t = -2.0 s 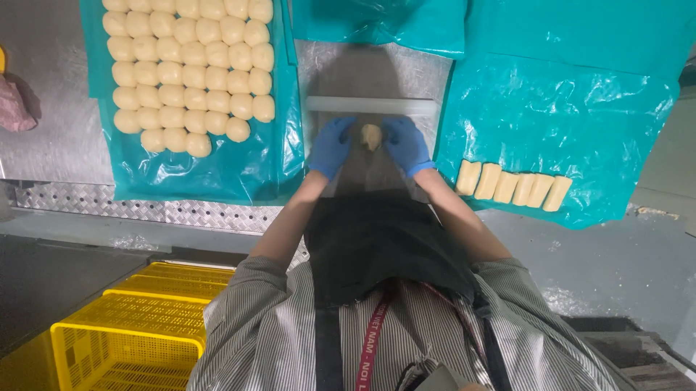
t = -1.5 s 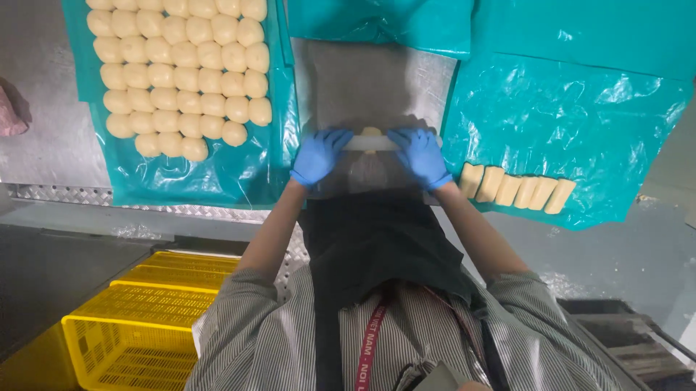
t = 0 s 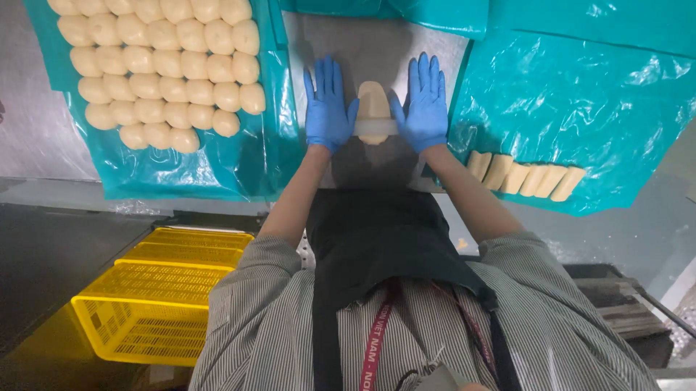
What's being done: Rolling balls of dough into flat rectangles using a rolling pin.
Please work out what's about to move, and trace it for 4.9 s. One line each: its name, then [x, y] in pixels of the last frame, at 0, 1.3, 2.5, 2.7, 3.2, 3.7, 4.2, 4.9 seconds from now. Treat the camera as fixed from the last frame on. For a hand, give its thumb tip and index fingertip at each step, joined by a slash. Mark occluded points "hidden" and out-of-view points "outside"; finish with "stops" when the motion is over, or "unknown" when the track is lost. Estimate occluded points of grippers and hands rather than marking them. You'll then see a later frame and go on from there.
white rolling pin: [375, 127] [367, 81] stops
pale dough piece: [373, 113] [370, 150] [368, 150] [369, 147] [368, 148] [366, 137] stops
left hand: [358, 101]/[333, 63] [357, 115]/[359, 102] [361, 134]/[364, 108] [362, 161]/[363, 128] [365, 181]/[364, 126] [362, 161]/[356, 115] [360, 157]/[359, 116] [359, 147]/[357, 123]
right hand: [392, 98]/[416, 61] [387, 119]/[377, 109] [373, 133]/[367, 116] [382, 144]/[377, 122] [368, 174]/[367, 123] [370, 160]/[371, 118] [371, 156]/[372, 109] [373, 148]/[373, 123]

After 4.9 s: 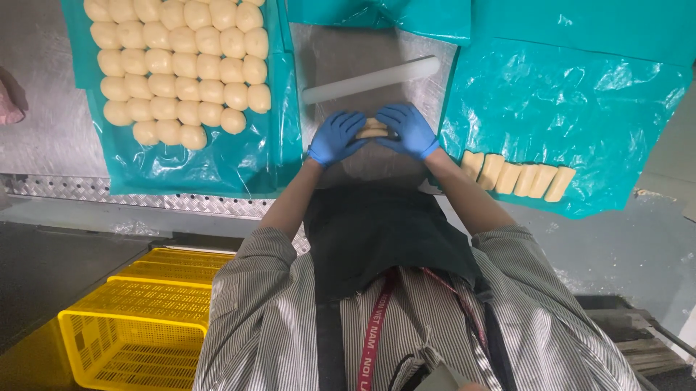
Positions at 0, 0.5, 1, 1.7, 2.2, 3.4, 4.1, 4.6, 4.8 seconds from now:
white rolling pin: [372, 80] [372, 80] [372, 80] [372, 80] [372, 80] [372, 80] [372, 80] [359, 88] [356, 85]
pale dough piece: [372, 128] [371, 127] [370, 134] [427, 127] [581, 153] [572, 185] stops
pale dough piece: [193, 137] [193, 137] [193, 137] [193, 137] [193, 137] [193, 137] [193, 137] [175, 129] [177, 123]
left hand: [365, 142]/[363, 118] [363, 134]/[360, 120] [369, 144]/[370, 128] [419, 126]/[419, 112] [385, 120]/[386, 110] [379, 132]/[382, 117] [314, 125]/[313, 117] [171, 128]/[176, 128] [168, 111]/[174, 116]
right hand: [378, 140]/[379, 114] [375, 136]/[373, 115] [373, 137]/[377, 127] [435, 129]/[435, 116] [578, 153]/[590, 144] [614, 176]/[611, 169] [643, 191]/[654, 190] [373, 95]/[375, 69] [368, 93]/[369, 68]

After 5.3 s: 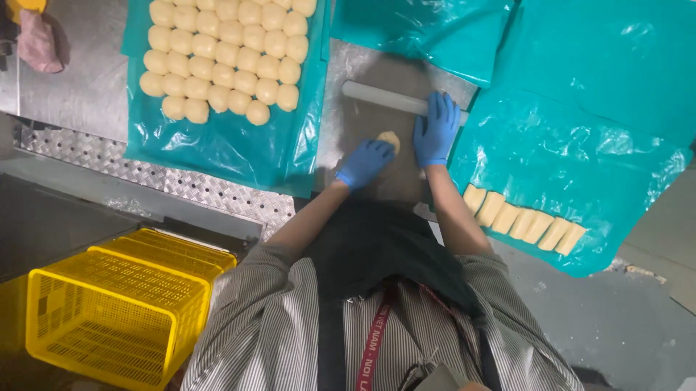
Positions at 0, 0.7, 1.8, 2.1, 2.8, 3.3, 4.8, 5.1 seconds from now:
white rolling pin: [405, 103] [412, 121] [405, 155] [414, 138] [418, 130] [423, 148] [440, 120] [440, 120]
pale dough piece: [387, 142] [407, 149] [421, 135] [428, 127] [430, 123] [435, 123] [421, 158] [417, 162]
left hand: [383, 168]/[392, 154] [390, 158]/[397, 138] [379, 161]/[385, 134] [398, 122]/[386, 87] [402, 116]/[393, 79] [398, 139]/[385, 106] [404, 153]/[411, 135] [404, 145]/[410, 119]
right hand: [419, 118]/[434, 93] [405, 161]/[405, 142] [417, 169]/[424, 143] [430, 133]/[442, 107] [425, 144]/[422, 125] [426, 151]/[447, 124] [415, 146]/[419, 124] [409, 147]/[417, 123]

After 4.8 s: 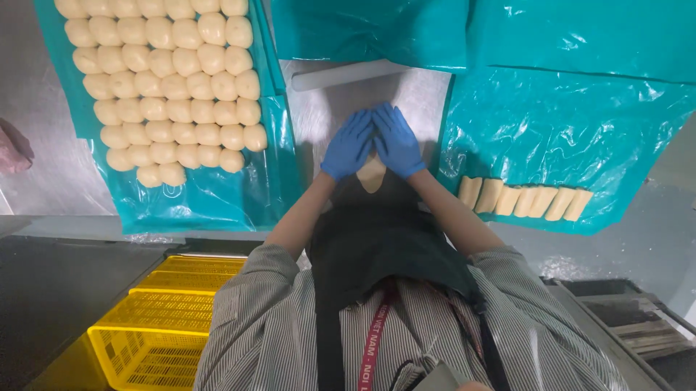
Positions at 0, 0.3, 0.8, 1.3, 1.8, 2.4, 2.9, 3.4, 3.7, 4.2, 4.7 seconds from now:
white rolling pin: [357, 72] [357, 72] [357, 72] [357, 72] [357, 72] [357, 72] [357, 72] [357, 72] [357, 72] [357, 72] [383, 178]
pale dough piece: [371, 163] [368, 164] [367, 159] [366, 162] [365, 158] [368, 148] [369, 146] [370, 149] [381, 133] [429, 153] [622, 172]
left hand: [369, 143]/[372, 122] [367, 135]/[365, 106] [369, 186]/[359, 135] [367, 182]/[367, 136] [365, 180]/[362, 136] [361, 155]/[352, 119] [361, 153]/[358, 127] [361, 151]/[354, 131] [377, 138]/[377, 124] [414, 142]/[412, 132] [373, 182]/[379, 161]
right hand: [376, 136]/[373, 113] [370, 138]/[371, 111] [369, 179]/[375, 133] [371, 179]/[371, 138] [368, 172]/[373, 131] [372, 160]/[373, 122] [377, 155]/[375, 132] [371, 154]/[372, 143] [389, 145]/[393, 133] [423, 150]/[423, 134] [615, 168]/[624, 157]

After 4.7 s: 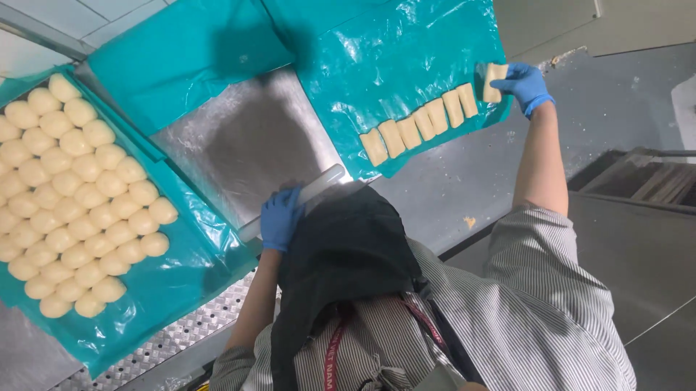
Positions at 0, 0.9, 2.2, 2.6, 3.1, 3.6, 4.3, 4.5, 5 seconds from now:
white rolling pin: [291, 202] [272, 186] [200, 171] [200, 171] [225, 187] [254, 211] [217, 188] [213, 192] [230, 212]
pale dough piece: [495, 83] [486, 104] [449, 136] stops
pale dough piece: [154, 244] [154, 244] [248, 197] [273, 189] [271, 193] [274, 198] [271, 197] [260, 185] [265, 183]
left hand: [303, 208]/[297, 187] [285, 189]/[273, 175] [261, 208]/[260, 195] [274, 193]/[266, 180] [232, 194]/[218, 182] [271, 220]/[260, 204] [232, 164]/[194, 145] [244, 175]/[209, 158] [264, 198]/[230, 182]
right hand: [493, 82]/[496, 68] [488, 102]/[491, 89] [275, 174]/[266, 165] [284, 194]/[271, 179] [274, 170]/[257, 160] [299, 202]/[280, 189] [282, 176]/[257, 170] [273, 171]/[260, 160] [289, 186]/[282, 155]

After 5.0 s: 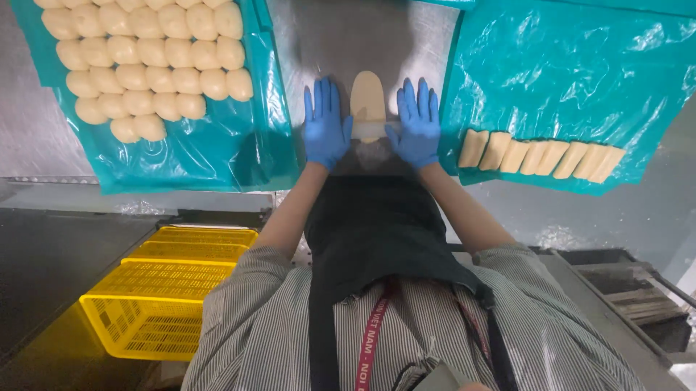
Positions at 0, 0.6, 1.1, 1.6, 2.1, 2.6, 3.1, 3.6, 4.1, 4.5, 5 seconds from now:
white rolling pin: [370, 129] [373, 125] [359, 46] stops
pale dough piece: [368, 106] [370, 120] [370, 134] [369, 136] [369, 130] [368, 123] [370, 122] [370, 128] [369, 128] [391, 109] [477, 96]
left hand: [353, 120]/[331, 84] [355, 137]/[348, 107] [365, 104]/[370, 86] [362, 110]/[365, 86] [368, 164]/[362, 119] [366, 141]/[351, 93] [367, 140]/[352, 94] [368, 145]/[365, 107] [364, 140]/[359, 128] [384, 122]/[379, 109] [469, 90]/[469, 80]
right hand: [386, 122]/[402, 87] [394, 125]/[400, 92] [387, 101]/[381, 87] [375, 112]/[371, 85] [375, 155]/[376, 117] [375, 145]/[378, 104] [380, 129]/[379, 94] [375, 137]/[373, 107] [366, 130]/[368, 121] [390, 129]/[395, 111] [478, 101]/[483, 91]

